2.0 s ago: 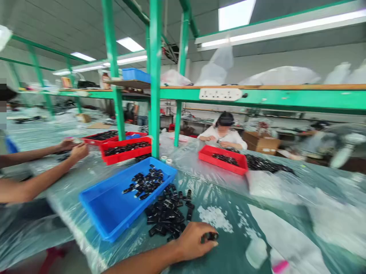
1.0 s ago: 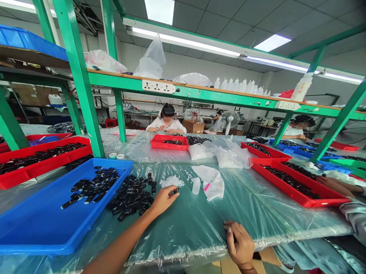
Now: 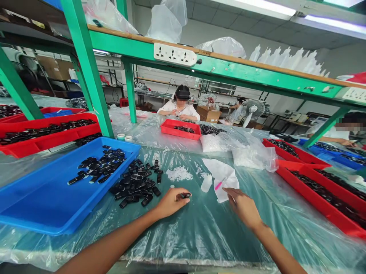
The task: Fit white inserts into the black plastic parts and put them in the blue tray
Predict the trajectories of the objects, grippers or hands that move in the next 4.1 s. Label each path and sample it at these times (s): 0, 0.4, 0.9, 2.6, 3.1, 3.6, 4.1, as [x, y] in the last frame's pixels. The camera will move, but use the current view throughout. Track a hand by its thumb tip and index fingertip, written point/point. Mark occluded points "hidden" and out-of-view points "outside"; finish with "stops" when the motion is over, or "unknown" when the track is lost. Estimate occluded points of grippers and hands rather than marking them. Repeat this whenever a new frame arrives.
black plastic part: [184, 196] [185, 199] [183, 196] [184, 195] [185, 202] [189, 210] [186, 211]
pink-handled pick tool: [218, 186] [218, 183] [212, 173] [193, 182] [189, 178] stops
left hand: [189, 199]/[192, 198] [190, 203]/[194, 200] [189, 200]/[192, 197] [187, 198]/[192, 195] [191, 208]/[195, 203] [191, 217]/[199, 212] [195, 216]/[201, 216]
right hand: [231, 196]/[222, 190] [222, 182]/[220, 183] [213, 176]/[212, 174] [201, 194]/[201, 190] [195, 188]/[195, 185] [192, 191]/[188, 190] [177, 193]/[171, 191]

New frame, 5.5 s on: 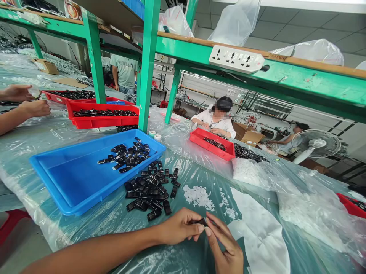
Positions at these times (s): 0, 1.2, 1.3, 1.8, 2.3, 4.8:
black plastic part: [201, 222] [200, 219] [200, 219] [200, 221] [202, 223] [146, 144]
left hand: [208, 229]/[200, 242] [207, 224]/[205, 233] [207, 224]/[205, 232] [208, 227]/[206, 233] [209, 231]/[206, 237] [155, 149]/[153, 140]
right hand: [209, 231]/[206, 220] [207, 217]/[204, 207] [207, 217]/[204, 207] [214, 218]/[212, 212] [211, 221]/[207, 215] unknown

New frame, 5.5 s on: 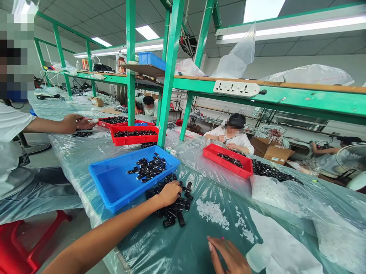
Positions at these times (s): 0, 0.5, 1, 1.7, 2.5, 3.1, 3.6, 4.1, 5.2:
black plastic part: [182, 187] [199, 198] [206, 202] [199, 209] hidden hidden hidden hidden hidden
black plastic part: hidden hidden hidden hidden hidden [197, 196] [201, 199] [205, 207] [210, 226]
small translucent glue bottle: [257, 257] [257, 257] [257, 257] [257, 257] [257, 257] [257, 257] [257, 257] [256, 251] [240, 234]
left hand: [178, 195]/[181, 196] [205, 201]/[204, 200] [209, 210]/[210, 198] [199, 214]/[208, 206] [174, 190]/[181, 189] [198, 188]/[203, 193] [201, 194]/[207, 197] [209, 212]/[207, 214] [214, 236]/[215, 229]

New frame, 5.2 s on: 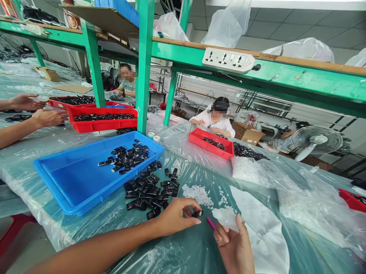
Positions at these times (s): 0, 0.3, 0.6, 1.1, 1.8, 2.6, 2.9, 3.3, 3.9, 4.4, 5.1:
small translucent glue bottle: [226, 218] [223, 221] [223, 225] [222, 227] [221, 227] [220, 227] [220, 226] [219, 227] [223, 222] [219, 228] [225, 224]
left hand: [201, 224]/[202, 215] [202, 225]/[202, 217] [202, 225]/[202, 218] [203, 226]/[203, 219] [202, 231]/[201, 218] [200, 226]/[206, 219] [200, 227]/[206, 220] [200, 227]/[205, 220] [201, 228]/[202, 218] [202, 231]/[202, 219] [202, 228]/[203, 217]
right hand: [235, 215]/[230, 224] [227, 215]/[223, 221] [226, 218]/[224, 217] [225, 219]/[224, 218] [221, 222]/[222, 219] [224, 221]/[224, 219] [223, 219]/[223, 218] [223, 219]/[223, 218] [231, 216]/[224, 216] [220, 222]/[223, 220] [235, 220]/[229, 215]

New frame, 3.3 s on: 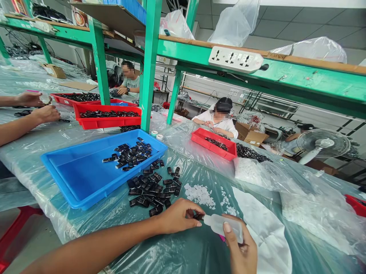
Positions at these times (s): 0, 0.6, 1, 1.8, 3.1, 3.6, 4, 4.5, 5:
black plastic part: [197, 216] [199, 216] [198, 218] [199, 216] [200, 216] [197, 227] [198, 231] [203, 225] [202, 222]
small translucent glue bottle: [224, 227] [228, 223] [224, 227] [230, 224] [238, 223] stops
left hand: [203, 226]/[207, 219] [204, 227]/[204, 217] [204, 231]/[204, 218] [204, 227]/[206, 216] [204, 229]/[206, 223] [201, 243]/[210, 237] [202, 247]/[211, 242] [207, 237]/[212, 234] [205, 231]/[211, 230]
right hand: [227, 220]/[226, 218] [235, 217]/[227, 216] [223, 222]/[226, 220] [238, 221]/[232, 216] [223, 220]/[224, 214] [205, 216]/[199, 206] [206, 215]/[200, 206] [212, 216]/[211, 209] [214, 219]/[213, 211]

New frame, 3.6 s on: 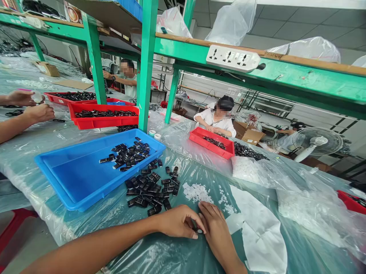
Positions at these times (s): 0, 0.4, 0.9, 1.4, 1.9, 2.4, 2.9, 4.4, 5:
black plastic part: [196, 226] [196, 230] [201, 224] [201, 221] [200, 224] [195, 230] [196, 228] [200, 227] [202, 222]
small white insert: hidden hidden [209, 211] [211, 210] [211, 210] [211, 212] [210, 212] [213, 218] [208, 220]
left hand: [200, 241]/[208, 235] [201, 246]/[210, 241] [205, 236]/[210, 232] [204, 230]/[209, 229] [203, 237]/[208, 230] [200, 248]/[202, 232] [202, 245]/[206, 233] [206, 239]/[213, 231] [207, 233]/[212, 231]
right hand: [203, 215]/[198, 205] [205, 214]/[199, 205] [210, 214]/[209, 208] [212, 217]/[211, 210] [212, 217]/[210, 210] [210, 217]/[208, 210] [211, 216]/[208, 208] [217, 223]/[213, 216] [212, 225]/[210, 219]

